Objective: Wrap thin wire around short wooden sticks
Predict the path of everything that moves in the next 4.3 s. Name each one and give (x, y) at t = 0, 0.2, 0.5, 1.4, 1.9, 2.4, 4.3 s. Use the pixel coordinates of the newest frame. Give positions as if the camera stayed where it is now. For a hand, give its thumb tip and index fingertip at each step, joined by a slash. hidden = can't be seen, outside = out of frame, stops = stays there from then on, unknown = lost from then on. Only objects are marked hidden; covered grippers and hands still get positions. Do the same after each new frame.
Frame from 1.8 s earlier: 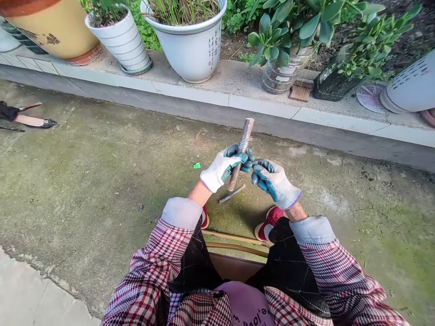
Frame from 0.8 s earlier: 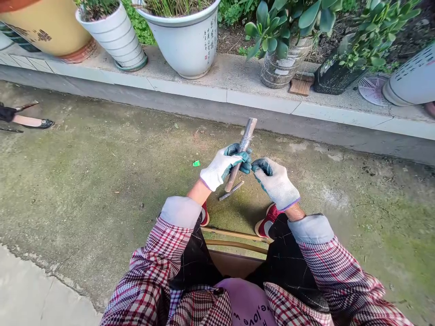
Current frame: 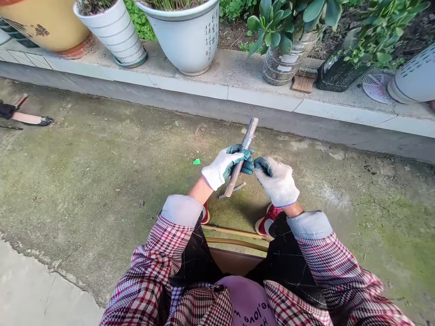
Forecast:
thick wooden stick wound with wire: (242, 157) (242, 157) (228, 149) (249, 162) (246, 174) (231, 166) hidden
thin wooden stick wound with wire: (235, 190) (234, 187) (231, 192) (236, 191) (241, 185) (246, 180) (265, 186)
left hand: (248, 154)/(249, 152) (247, 154)/(248, 152) (232, 157)/(232, 154) (245, 172)/(247, 167) (244, 182)/(247, 178) (232, 170)/(234, 168) unknown

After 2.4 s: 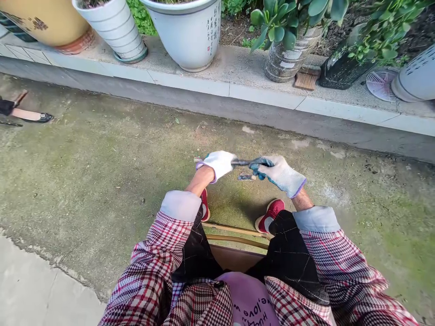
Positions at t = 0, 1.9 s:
thin wooden stick wound with wire: (247, 177) (266, 183)

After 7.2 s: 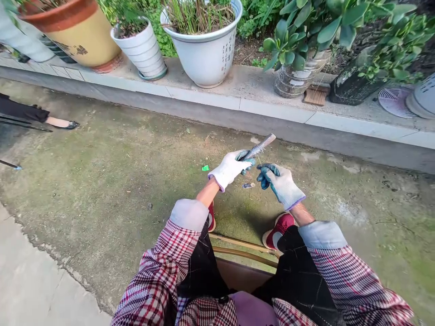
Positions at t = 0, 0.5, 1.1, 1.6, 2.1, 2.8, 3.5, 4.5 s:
thick wooden stick wound with wire: (251, 153) (253, 188) (250, 182) (248, 177) (260, 172) (241, 153) (234, 153) (219, 147)
thin wooden stick wound with wire: (249, 186) (268, 198) (264, 182) (261, 170) (261, 191) (281, 189) (290, 178) (245, 180)
left hand: (254, 163)/(254, 160) (251, 185)/(251, 180) unknown
right hand: (260, 168)/(259, 170) (267, 179)/(266, 180) (270, 174)/(268, 176) (261, 181)/(261, 184) (260, 179)/(257, 186) (278, 161)/(267, 164) (286, 159)/(288, 159) (286, 162)/(289, 158)

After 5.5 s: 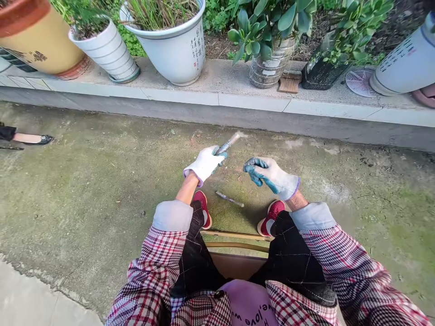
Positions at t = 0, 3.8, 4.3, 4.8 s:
thick wooden stick wound with wire: (222, 149) hidden (225, 145) (240, 164)
thin wooden stick wound with wire: (230, 198) (258, 188) (229, 178) (246, 180)

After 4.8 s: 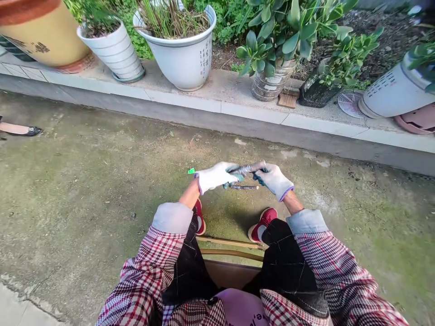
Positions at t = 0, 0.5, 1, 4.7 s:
thick wooden stick wound with wire: (239, 171) (242, 180) (239, 187) (239, 176)
thin wooden stick wound with wire: (244, 187) (246, 182) (248, 176) hidden
left hand: (239, 178)/(238, 175) (240, 190)/(239, 186) (237, 192)/(237, 187) (238, 181)/(238, 176)
right hand: (252, 172)/(248, 173) (253, 169)/(251, 172) (256, 169)/(252, 171) (246, 177)/(243, 181)

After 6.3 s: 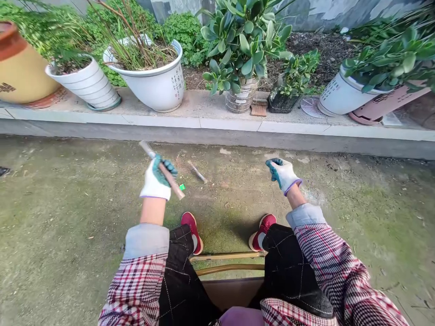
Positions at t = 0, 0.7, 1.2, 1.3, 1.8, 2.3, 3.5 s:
thick wooden stick wound with wire: (162, 169) (200, 175) (229, 196) (223, 186) (229, 193) (221, 177) (212, 173)
thin wooden stick wound with wire: (197, 172) (167, 192) (182, 194) (181, 190) (195, 191) hidden hidden
left hand: (169, 150)/(173, 157) (211, 169)/(209, 169) (230, 200)/(226, 196) (229, 195)/(225, 192) (228, 200)/(227, 198) (230, 187)/(230, 179) (224, 176)/(222, 174)
right hand: (266, 163)/(268, 164) (226, 181)/(225, 187) (239, 179)/(237, 180) (236, 182)/(234, 182) (243, 178)/(244, 181) (236, 170)/(232, 178) (227, 183)/(227, 187)

